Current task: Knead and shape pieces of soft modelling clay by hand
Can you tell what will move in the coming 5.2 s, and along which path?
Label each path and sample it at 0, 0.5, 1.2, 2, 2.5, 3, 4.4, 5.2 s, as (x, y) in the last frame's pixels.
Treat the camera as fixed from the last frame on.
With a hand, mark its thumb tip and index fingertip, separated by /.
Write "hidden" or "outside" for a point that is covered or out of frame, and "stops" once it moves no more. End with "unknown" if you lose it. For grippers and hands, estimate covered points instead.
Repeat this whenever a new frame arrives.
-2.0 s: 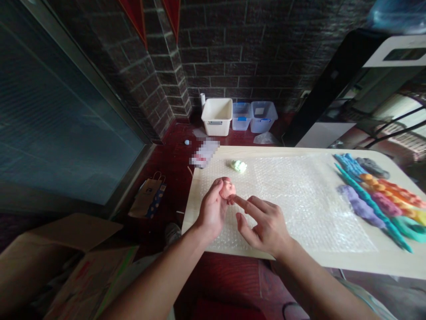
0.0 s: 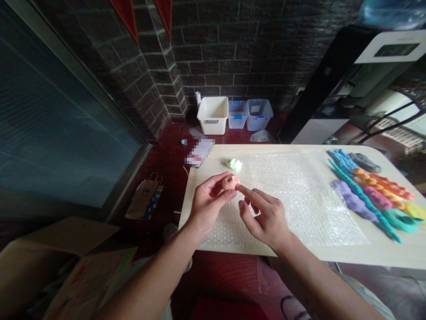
left hand: (238, 190)/(231, 173) (235, 185)/(233, 176) (235, 189)/(230, 176) (237, 192)/(228, 177) (234, 188)/(232, 180) (231, 185)/(233, 174) stops

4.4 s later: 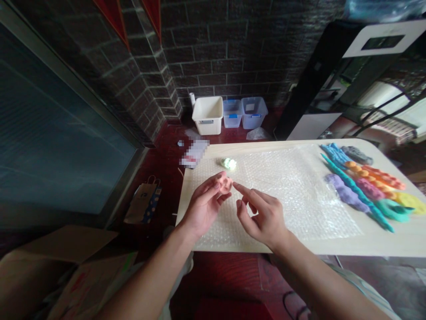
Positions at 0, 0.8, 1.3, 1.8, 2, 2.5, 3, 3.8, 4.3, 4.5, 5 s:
left hand: (223, 183)/(224, 175) (224, 184)/(226, 177) (220, 181)/(221, 180) (228, 186)/(226, 184) (229, 187)/(228, 184) (226, 182)/(226, 185) (228, 184)/(229, 185) (224, 183)/(223, 173) (225, 183)/(226, 173) (224, 182)/(224, 172) (221, 182)/(223, 178)

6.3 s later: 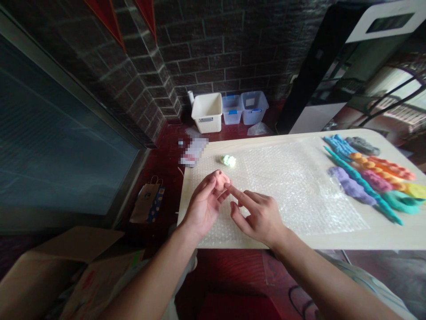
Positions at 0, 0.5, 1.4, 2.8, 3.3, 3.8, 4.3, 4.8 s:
left hand: (218, 177)/(218, 191) (225, 180)/(229, 178) (219, 178)/(220, 174) (221, 185)/(221, 182) (221, 181)/(222, 188) (221, 184)/(220, 191) stops

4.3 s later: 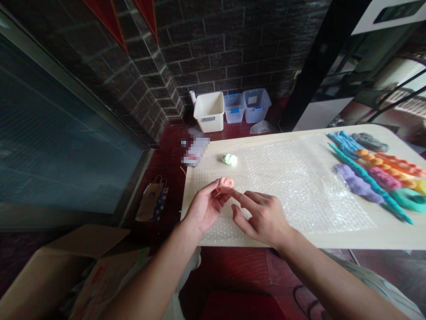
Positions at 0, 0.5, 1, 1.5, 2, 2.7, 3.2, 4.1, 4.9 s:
salmon-pink clay lump: (226, 185) (224, 186) (225, 185) (223, 187) (218, 191) (206, 186) (252, 201) (284, 201) (333, 303)
left hand: (223, 180)/(221, 187) (221, 183)/(221, 187) (221, 182)/(226, 173) (222, 185)/(226, 173) (214, 178)/(225, 177) (199, 168)/(215, 167) (260, 214)/(251, 179) outside outside
right hand: (234, 207)/(227, 191) (228, 207)/(223, 191) (240, 202)/(232, 185) (232, 208)/(225, 194) (227, 215)/(221, 196) (233, 219)/(222, 198) (265, 183)/(250, 186) (292, 188)/(281, 182) outside/(319, 263)

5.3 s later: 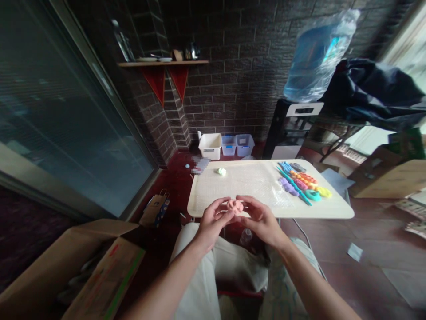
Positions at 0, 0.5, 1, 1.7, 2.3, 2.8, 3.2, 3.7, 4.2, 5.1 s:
salmon-pink clay lump: (235, 207) (231, 211) (226, 180) (220, 190) (226, 177) (222, 175) (224, 176) stops
left hand: (234, 210)/(232, 201) (235, 222)/(227, 209) (214, 192)/(211, 190) (225, 178)/(222, 186) (224, 171)/(228, 173) (225, 176)/(222, 171) (228, 178)/(224, 172) (227, 175)/(225, 171) (227, 176)/(227, 171) (231, 178)/(227, 173)
right hand: (238, 218)/(238, 200) (233, 220)/(236, 199) (218, 177)/(220, 175) (230, 185)/(230, 180) (238, 172)/(236, 172) (231, 178)/(227, 174) (230, 178)/(228, 175) (232, 179)/(229, 173) (229, 181)/(227, 178) (232, 178)/(229, 175)

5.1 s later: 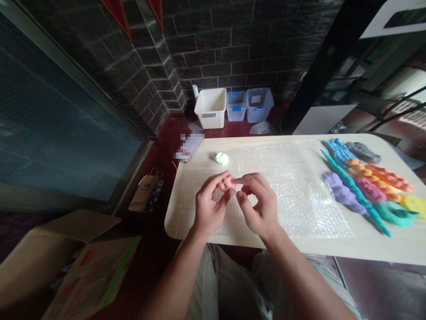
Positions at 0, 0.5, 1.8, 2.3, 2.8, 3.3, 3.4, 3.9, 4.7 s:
left hand: (235, 190)/(228, 175) (235, 191)/(228, 176) (218, 178)/(229, 176) (217, 177)/(225, 182) (218, 179)/(222, 179) (226, 183)/(219, 180) (224, 183)/(219, 182) (231, 185)/(227, 174) (230, 186)/(224, 187)
right hand: (238, 192)/(233, 182) (242, 184)/(237, 182) (234, 193)/(228, 189) (231, 197)/(225, 189) (227, 196)/(222, 185) (232, 188)/(228, 181) (230, 189)/(226, 181) (241, 175)/(236, 172) (236, 186)/(228, 180)

